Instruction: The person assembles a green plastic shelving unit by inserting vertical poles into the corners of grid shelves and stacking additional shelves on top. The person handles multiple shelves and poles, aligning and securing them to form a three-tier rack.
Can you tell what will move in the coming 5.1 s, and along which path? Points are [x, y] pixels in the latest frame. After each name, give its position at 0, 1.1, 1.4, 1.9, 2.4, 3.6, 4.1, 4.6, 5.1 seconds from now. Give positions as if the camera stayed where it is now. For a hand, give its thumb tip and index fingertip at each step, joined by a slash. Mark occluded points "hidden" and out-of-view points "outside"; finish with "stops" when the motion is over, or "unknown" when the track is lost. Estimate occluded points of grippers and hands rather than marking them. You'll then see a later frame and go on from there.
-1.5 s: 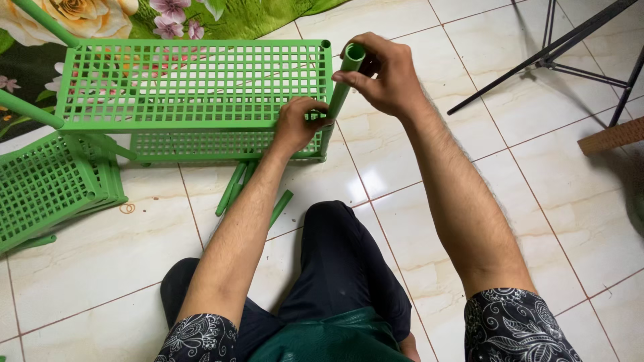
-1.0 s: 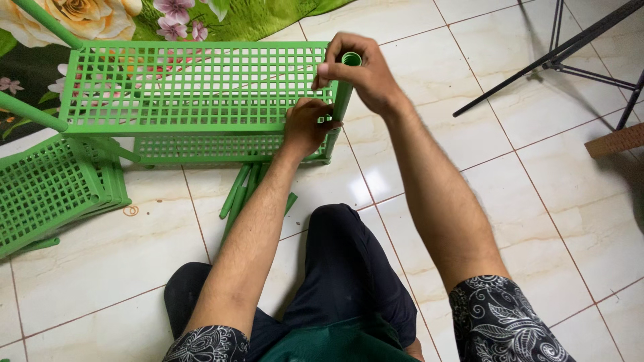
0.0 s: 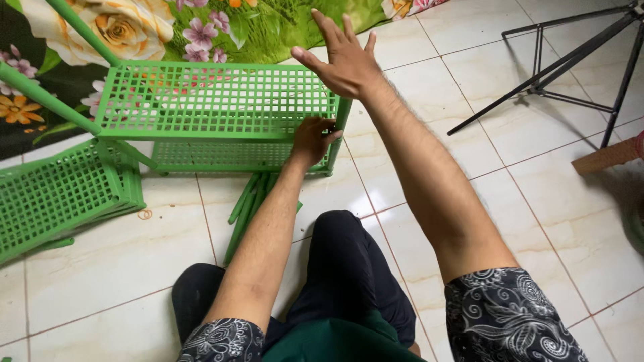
green plastic rack: [221, 111] [224, 104] [225, 106] [228, 125] [232, 136] stops
green plastic pole: [345, 105] [354, 64] [362, 65] [363, 112] [349, 127] stops
green plastic pole: hidden [235, 250] [235, 250] [235, 250] [236, 255] [217, 159] [177, 169] [150, 183] [199, 164]
left hand: [342, 132]/[336, 127] [107, 125]/[81, 97] [137, 115]/[114, 104] [163, 138]/[159, 134] [278, 232]/[265, 207] [226, 146]/[212, 126] [175, 126]/[167, 108] [120, 103]/[139, 90] [181, 87]/[169, 60]
right hand: [293, 67]/[313, 12] [341, 121]/[336, 116] [345, 124]/[341, 114] [357, 148]/[355, 138] [316, 190]/[353, 163] [283, 103]/[281, 114] [300, 100]/[291, 99] [291, 120]/[296, 93] [313, 115]/[297, 141]

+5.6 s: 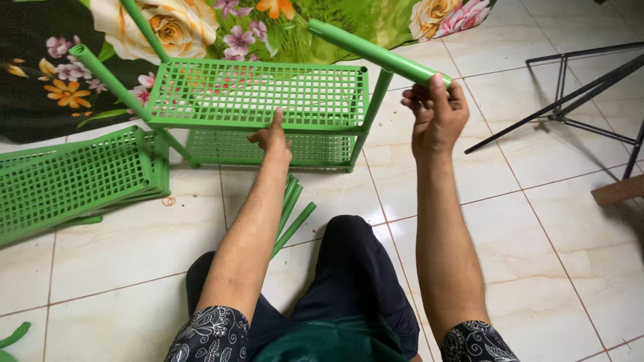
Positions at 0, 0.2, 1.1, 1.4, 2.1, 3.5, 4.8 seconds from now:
green plastic rack: [262, 109] [264, 104] [253, 84] [261, 88] [259, 103] [272, 76] [197, 130]
green plastic pole: [378, 95] [376, 98] [364, 150] [364, 167] [375, 169] [318, 97] [85, 70]
green plastic pole: [380, 55] [450, 45] outside outside [377, 20] outside [218, 26]
left hand: [279, 111]/[249, 137] [280, 120]/[247, 132] [366, 64]/[370, 53] [367, 76]/[369, 68] [363, 85]/[368, 76] [226, 93]/[202, 100] [98, 107]/[133, 108]
right hand: [439, 78]/[434, 78] [501, 71]/[495, 75] outside [381, 23]/[387, 15] [345, 21]/[365, 10] [348, 77]/[346, 77] [261, 128]/[258, 91]

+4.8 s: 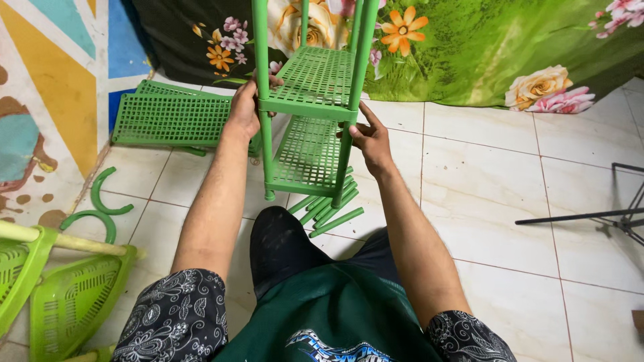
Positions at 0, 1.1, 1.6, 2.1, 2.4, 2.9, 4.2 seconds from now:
green plastic rack: [312, 111] [325, 109] [325, 110] [326, 109] [326, 110] [336, 114] [383, 129]
green plastic pole: [261, 45] [286, 27] [297, 30] [297, 26] [299, 27] [320, 37] [505, 137]
green plastic pole: [363, 50] [383, 41] [395, 55] [389, 51] [392, 49] [404, 45] [515, 87]
left hand: [255, 71]/[274, 79] [286, 82]/[289, 91] [295, 81]/[293, 95] [296, 88]/[294, 99] [302, 84]/[300, 98] [307, 92]/[309, 100] [314, 103]/[301, 98]
right hand: [351, 127]/[359, 100] [368, 36]/[364, 50] [375, 50]/[382, 69] [369, 61]/[377, 80] [372, 61]/[381, 81] [405, 69]/[417, 71] [462, 157]/[474, 149]

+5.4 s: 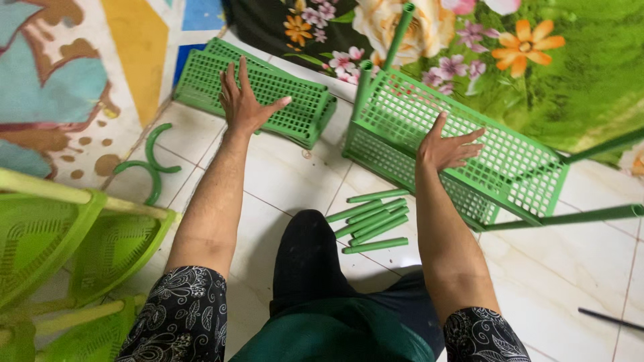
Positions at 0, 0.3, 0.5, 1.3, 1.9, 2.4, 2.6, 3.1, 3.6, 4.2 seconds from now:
green grid shelf: [252, 96] [252, 96] [252, 96] [241, 96] [266, 78] [383, 62] [452, 84] [513, 126] [531, 143] [453, 154]
left hand: [287, 103]/[241, 59] [197, 98]/[128, 62] [191, 113]/[123, 86] [245, 125]/[243, 125] [191, 93]/[206, 90] [235, 50]/[243, 59] [306, 61]/[308, 70] [352, 88]/[353, 68] [375, 109]/[376, 82] [328, 110]/[339, 96]
right hand: [443, 113]/[489, 131] [337, 65]/[372, 49] [277, 80]/[298, 50] [300, 125]/[313, 120] [338, 102]/[350, 94] [537, 135]/[540, 119] [615, 177]/[615, 162] outside outside [615, 207]/[601, 186]

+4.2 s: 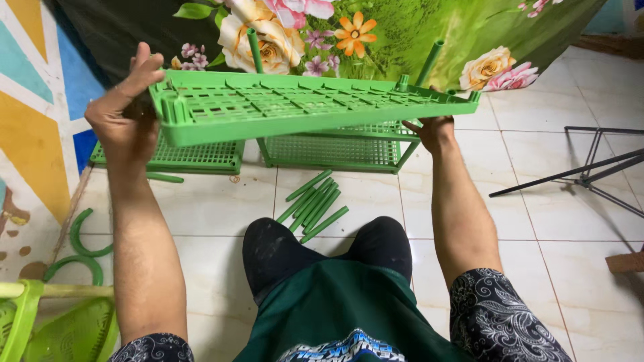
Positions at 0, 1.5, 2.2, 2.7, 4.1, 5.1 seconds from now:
green grid shelf: [312, 103] [307, 84] [306, 72] [310, 64] [315, 59] [326, 48]
left hand: [167, 85]/[162, 66] [129, 44]/[135, 49] [160, 94]/[164, 82] [172, 80]/[159, 56] [177, 66]/[176, 59] [219, 44]/[221, 43]
right hand: [444, 97]/[432, 90] [441, 108]/[428, 111] [448, 84]/[440, 82] [444, 94]/[444, 83] [458, 70]/[451, 69] [443, 47]/[439, 56]

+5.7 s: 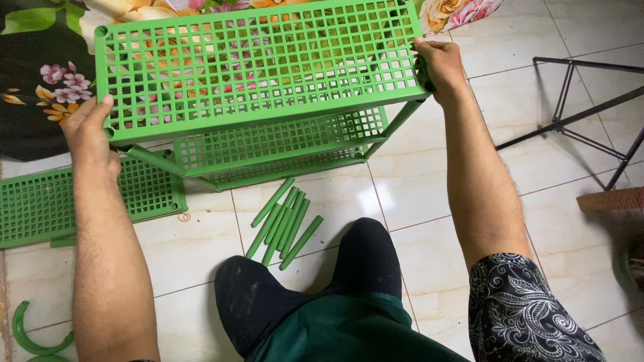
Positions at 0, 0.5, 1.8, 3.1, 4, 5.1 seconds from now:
green grid shelf: [262, 68] [282, 75] [285, 78] [262, 67] [256, 74] [256, 81]
left hand: [108, 99]/[114, 93] [94, 124]/[142, 114] [108, 123]/[135, 117] [132, 46]/[124, 25] outside [357, 2]/outside
right hand: [417, 40]/[410, 48] [429, 51]/[424, 58] [432, 54]/[429, 62] [429, 51]/[422, 55] [389, 19]/[374, 23] [405, 14]/[388, 17]

